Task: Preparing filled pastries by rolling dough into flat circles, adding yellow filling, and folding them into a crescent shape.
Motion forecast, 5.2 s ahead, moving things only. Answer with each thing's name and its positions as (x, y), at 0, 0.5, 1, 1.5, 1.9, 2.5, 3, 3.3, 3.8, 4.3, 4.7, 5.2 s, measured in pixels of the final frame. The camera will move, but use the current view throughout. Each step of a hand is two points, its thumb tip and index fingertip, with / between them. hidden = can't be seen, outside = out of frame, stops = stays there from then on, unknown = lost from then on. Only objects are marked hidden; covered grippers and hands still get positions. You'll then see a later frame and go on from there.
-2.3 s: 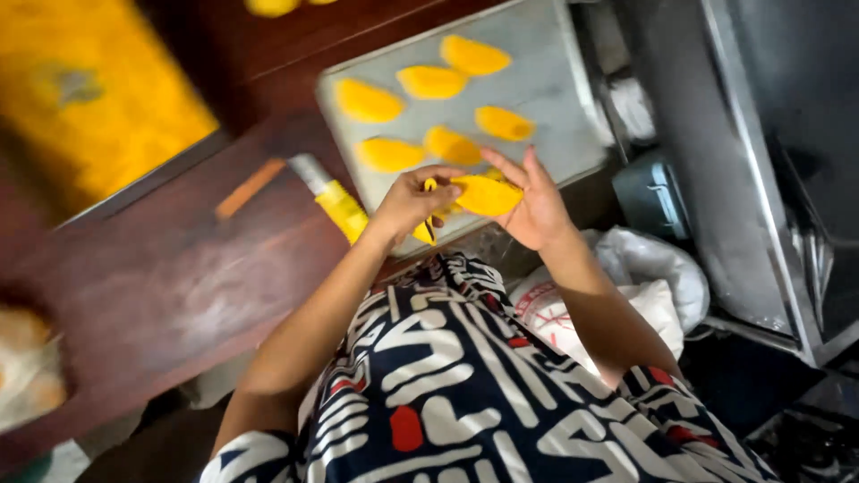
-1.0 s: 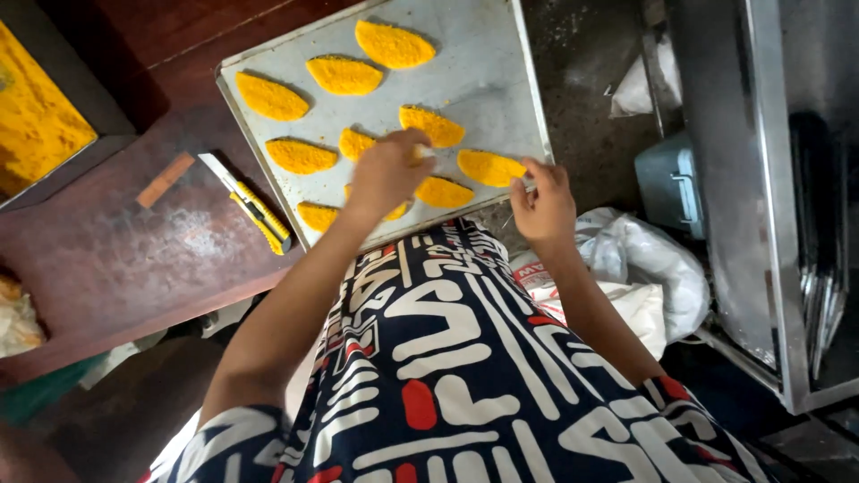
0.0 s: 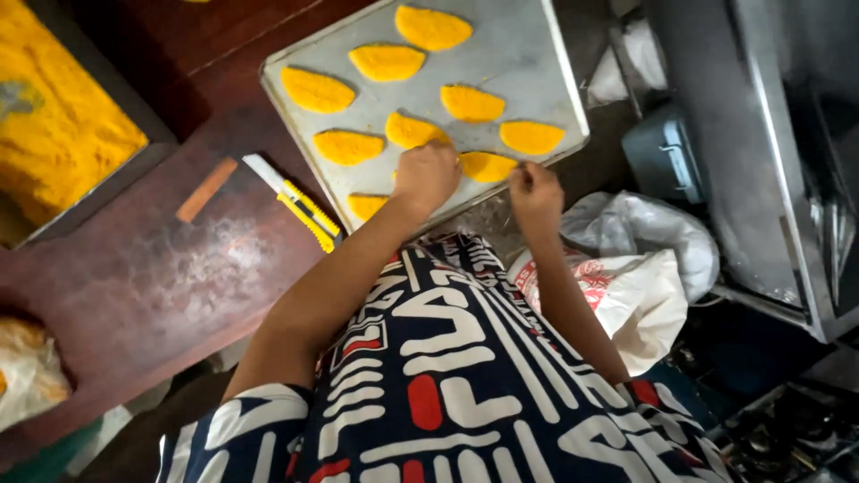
yellow half-moon dough piece: (532, 137) (532, 137) (532, 137) (535, 143) (515, 147) (501, 147) stops
yellow half-moon dough piece: (472, 103) (472, 103) (472, 103) (472, 103) (472, 103) (468, 108) (453, 115) (445, 112) stops
yellow half-moon dough piece: (432, 28) (432, 28) (432, 28) (432, 28) (432, 28) (432, 28) (432, 28) (432, 28) (432, 28) (431, 35) (428, 36) (411, 40)
left hand: (458, 166)/(446, 163) (465, 161)/(462, 154) (486, 147)/(478, 134) (515, 133)/(508, 123) (493, 132)/(486, 122) (453, 100)/(443, 89) (414, 87)/(408, 77) (353, 56)/(337, 46) (350, 50)/(339, 37) (398, 32)/(384, 16) (402, 16)/(390, 6) outside
right hand: (517, 172)/(524, 167) (507, 171)/(515, 165) (548, 154)/(558, 144) (553, 143)/(565, 141) (541, 149)/(553, 141) (488, 106)/(499, 102) (477, 109)/(481, 102) (422, 66)/(431, 65) (399, 61)/(411, 56) (461, 36)/(471, 32) (454, 32)/(464, 26) (446, 47)/(451, 34)

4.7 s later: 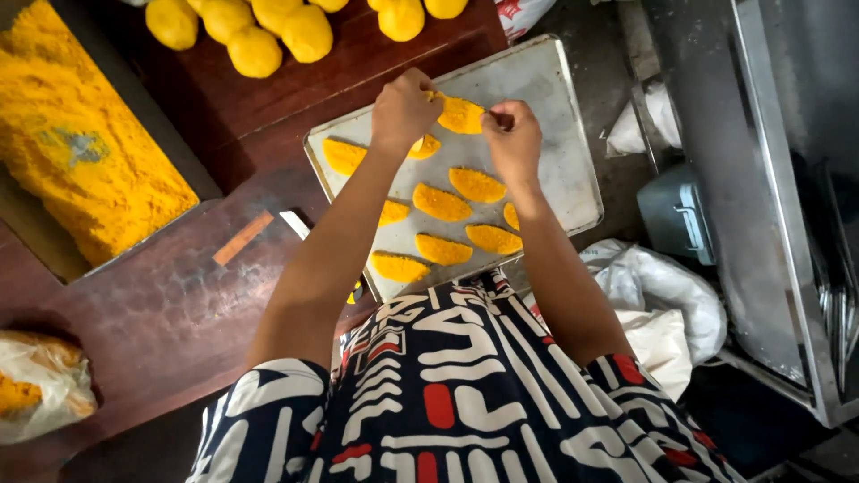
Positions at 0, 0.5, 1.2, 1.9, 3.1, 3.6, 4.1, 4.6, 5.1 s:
yellow half-moon dough piece: hidden hidden (128, 335) hidden outside (130, 366) (517, 241) (535, 172) (532, 169)
left hand: (438, 100)/(428, 90) (418, 91)/(411, 87) (172, 305)/(145, 296) (108, 340)/(95, 333) (105, 348)/(91, 342) (202, 271)/(230, 251) (491, 207)/(489, 198) (496, 152)/(486, 143) (487, 149)/(472, 138)
right hand: (484, 115)/(494, 111) (476, 133)/(482, 121) (210, 243)/(203, 239) (93, 177)/(95, 114) (41, 130)/(63, 163) (241, 238)/(210, 260) (563, 200)/(510, 201) (535, 162)/(527, 153) (537, 157)/(546, 143)

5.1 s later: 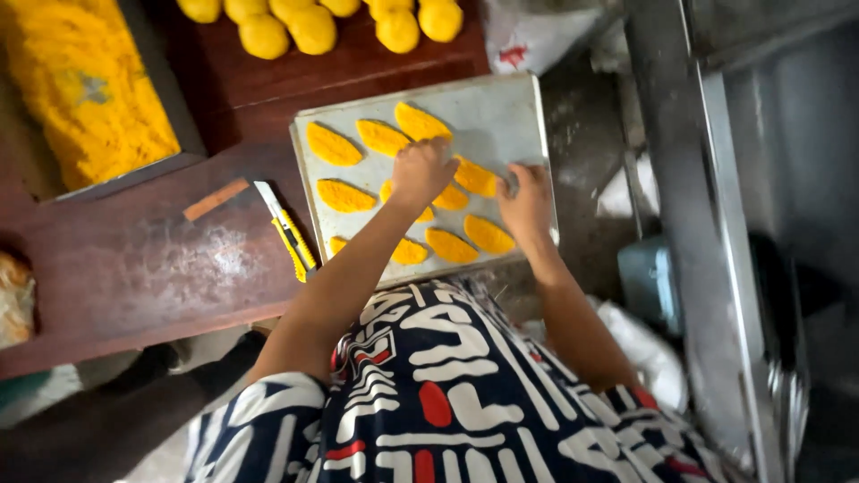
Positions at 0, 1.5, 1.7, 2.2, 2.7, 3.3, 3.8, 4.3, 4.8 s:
yellow half-moon dough piece: (476, 177) hidden hidden hidden hidden hidden (499, 167) stops
round yellow dough piece: hidden hidden (170, 255) (197, 289) (196, 264) (217, 259) (175, 264) (192, 252) (175, 255)
left hand: (452, 163)/(441, 151) (158, 362)/(157, 346) (153, 386)/(153, 370) (187, 407)/(181, 395) (207, 411)/(202, 398) (157, 300)/(158, 293) (103, 279)/(96, 269) (102, 283)/(94, 273) (105, 286)/(95, 276)

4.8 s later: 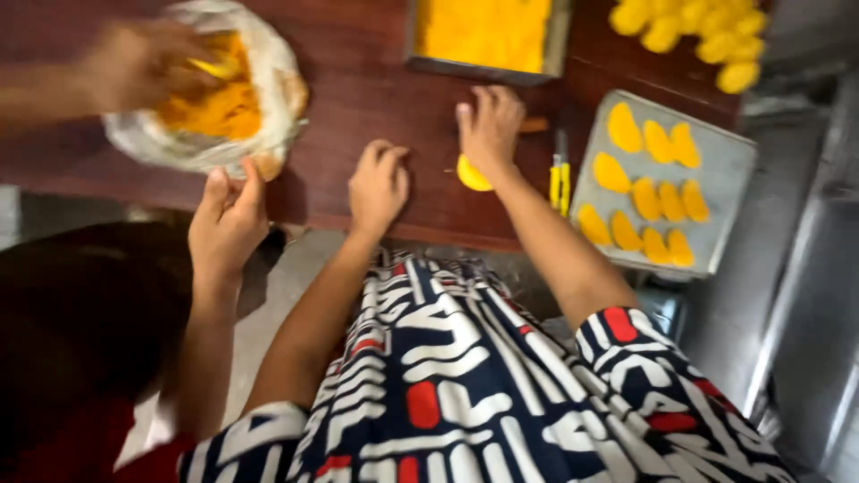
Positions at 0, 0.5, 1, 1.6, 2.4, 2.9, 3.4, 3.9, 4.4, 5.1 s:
round yellow dough piece: (476, 170) (487, 173) (490, 182) (492, 188) (478, 178) (500, 183) (487, 177) (487, 183) (488, 180) (484, 177)
left hand: (400, 172)/(404, 158) (449, 204)/(461, 166) (476, 240)/(485, 195) (474, 229)/(483, 186) (435, 207)/(417, 165) (490, 202)/(496, 161) (481, 180)/(490, 146) (477, 202)/(489, 163) (474, 252)/(484, 205) (510, 234)/(511, 186)
right hand: (463, 115)/(481, 93) (521, 172)/(537, 133) (474, 240)/(495, 191) (477, 234)/(494, 185) (441, 200)/(470, 151) (484, 201)/(498, 157) (490, 197)/(501, 157) (481, 209)/(509, 164) (536, 197)/(551, 176) (551, 195)/(569, 179)

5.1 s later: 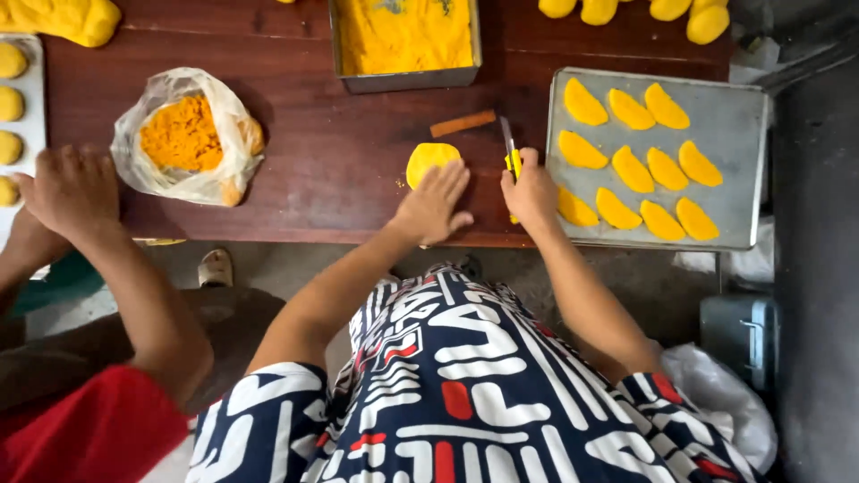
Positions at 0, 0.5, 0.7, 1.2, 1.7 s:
yellow utility knife: (513, 164) (479, 185) (466, 193) (432, 214) (485, 134)
left hand: (469, 216)/(462, 170) (427, 174)/(425, 135) (415, 179)/(414, 142) (412, 169)/(409, 131) (425, 156)/(425, 147)
right hand: (506, 173)/(522, 155) (448, 195)/(468, 153) (432, 200)/(449, 156) (423, 252)/(439, 207) (477, 152)/(481, 133)

